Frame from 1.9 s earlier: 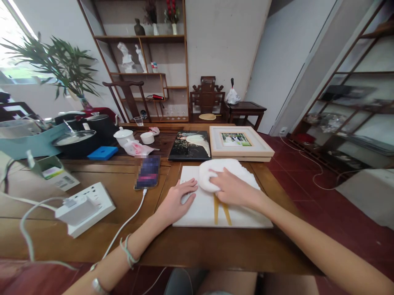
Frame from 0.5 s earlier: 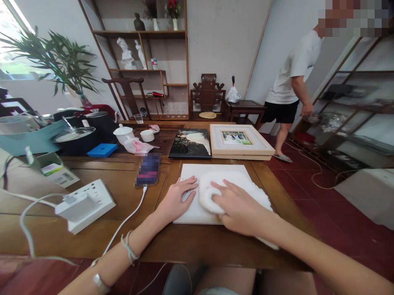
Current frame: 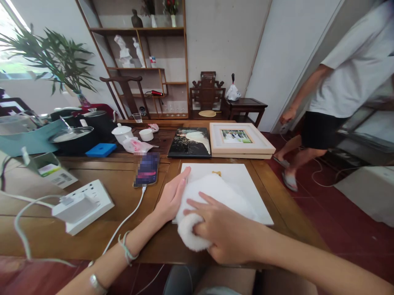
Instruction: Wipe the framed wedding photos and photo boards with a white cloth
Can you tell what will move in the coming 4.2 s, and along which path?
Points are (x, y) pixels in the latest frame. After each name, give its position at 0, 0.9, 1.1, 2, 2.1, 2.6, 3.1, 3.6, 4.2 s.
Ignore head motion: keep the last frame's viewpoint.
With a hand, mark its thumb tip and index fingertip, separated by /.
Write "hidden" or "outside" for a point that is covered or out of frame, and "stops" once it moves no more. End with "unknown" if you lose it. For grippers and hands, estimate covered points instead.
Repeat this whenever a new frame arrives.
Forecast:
white cloth: (211, 205) (204, 168) (236, 171) (263, 207) (252, 187) (258, 200) (246, 183) (235, 211) (225, 170)
left hand: (185, 180)/(192, 170) (194, 191)/(201, 186) stops
right hand: (209, 244)/(199, 240) (196, 170)/(195, 171) (225, 168)/(222, 170) (271, 224)/(255, 223) (255, 195)/(247, 196) (270, 216)/(258, 218) (238, 181)/(235, 184) (245, 249)/(220, 244) (217, 181)/(209, 181)

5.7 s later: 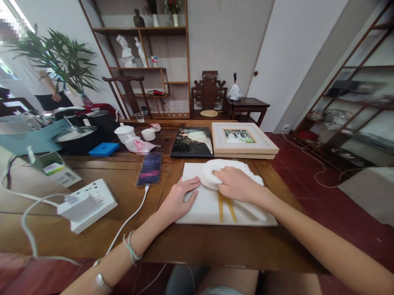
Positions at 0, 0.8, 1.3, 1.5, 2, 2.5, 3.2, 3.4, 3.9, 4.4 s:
white cloth: (230, 178) (246, 172) (271, 216) (257, 187) (266, 205) (255, 179) (253, 184) (239, 173) (239, 197) (214, 192)
left hand: (197, 192)/(203, 185) (197, 192)/(203, 185) (198, 192)/(203, 185) (197, 192)/(203, 185) (198, 192)/(204, 185) (198, 192)/(204, 185) (198, 192)/(204, 185) (199, 192)/(204, 185) (198, 192)/(204, 185) (188, 180)/(194, 169)
right hand: (224, 184)/(218, 185) (239, 169)/(234, 171) (289, 239)/(266, 238) (256, 193)/(252, 195) (274, 224)/(258, 225) (250, 180)/(244, 181) (245, 183)/(238, 183) (231, 180)/(220, 179) (245, 217)/(226, 213) (211, 221)/(199, 223)

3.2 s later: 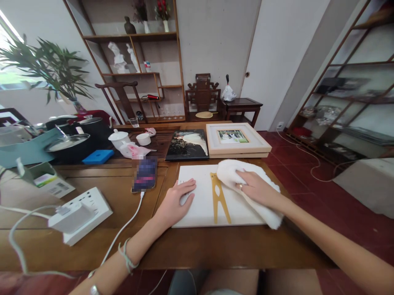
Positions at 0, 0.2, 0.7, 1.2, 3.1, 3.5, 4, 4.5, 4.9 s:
white cloth: (247, 184) (233, 173) (233, 197) (208, 194) (267, 217) (245, 172) (265, 215) (244, 178) (254, 203)
left hand: (193, 195)/(200, 187) (194, 194)/(200, 187) (194, 195)/(200, 188) (182, 183)/(189, 172) (194, 195)/(199, 191) stops
right hand: (239, 183)/(233, 184) (225, 181)/(215, 181) (240, 217)/(221, 214) (207, 223)/(195, 226) (281, 239)/(262, 236) (239, 173)/(234, 175) (276, 234)/(257, 232) (235, 179)/(232, 182) (246, 205)/(242, 207)

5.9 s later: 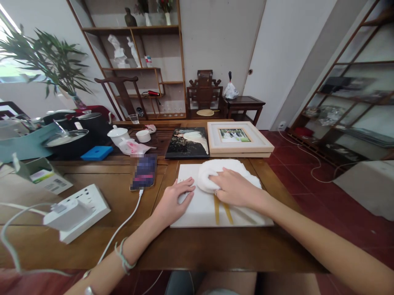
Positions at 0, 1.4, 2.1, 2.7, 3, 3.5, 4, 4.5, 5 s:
white cloth: (227, 177) (229, 209) (206, 170) (255, 188) (265, 212) (211, 175) (252, 186) (254, 186) (334, 213)
white wedding photo board with gold stand: (217, 195) (217, 193) (218, 194) (218, 194) (217, 194) (217, 195) (218, 194) (219, 189) (261, 168)
left hand: (193, 194)/(198, 190) (192, 190)/(199, 184) (193, 193)/(199, 186) (193, 194)/(198, 186) (194, 194)/(199, 186) (180, 179)/(183, 168) (181, 181)/(177, 170) (168, 172)/(173, 165) (186, 203)/(173, 173)
right hand: (221, 190)/(213, 190) (230, 231)/(221, 234) (197, 170)/(196, 172) (255, 203)/(241, 199) (274, 229)/(254, 221) (206, 195)/(194, 191) (259, 210)/(244, 209) (240, 217)/(246, 216) (277, 210)/(296, 227)

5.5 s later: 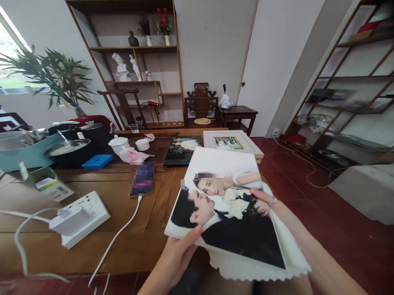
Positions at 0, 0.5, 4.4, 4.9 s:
white cloth: (277, 250) (262, 177) (246, 199) (289, 191)
white wedding photo board with gold stand: (225, 205) (192, 182) (187, 151) (187, 151)
left hand: (199, 228)/(199, 202) (161, 203)/(165, 181) unknown
right hand: (246, 185)/(243, 196) (265, 204)/(276, 221) (253, 231)/(244, 227) (294, 181)/(293, 165)

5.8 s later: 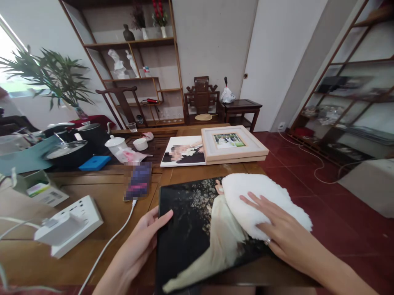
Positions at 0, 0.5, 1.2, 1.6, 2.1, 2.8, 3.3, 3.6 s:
white cloth: (263, 205) (263, 218) (252, 186) (250, 187) (250, 181) (261, 231) (252, 188) (256, 230)
black wedding photo board: (209, 229) (211, 214) (217, 211) stops
left hand: (179, 212)/(179, 204) (187, 205)/(172, 198) (179, 209)/(180, 192) (178, 209)/(180, 192) (180, 211)/(184, 195) stops
right hand: (273, 236)/(258, 237) (268, 253)/(262, 257) (256, 204)/(248, 206) (256, 208)/(240, 205) (252, 198)/(237, 194) (287, 270)/(262, 268) (257, 209)/(245, 205) (278, 274)/(256, 271)

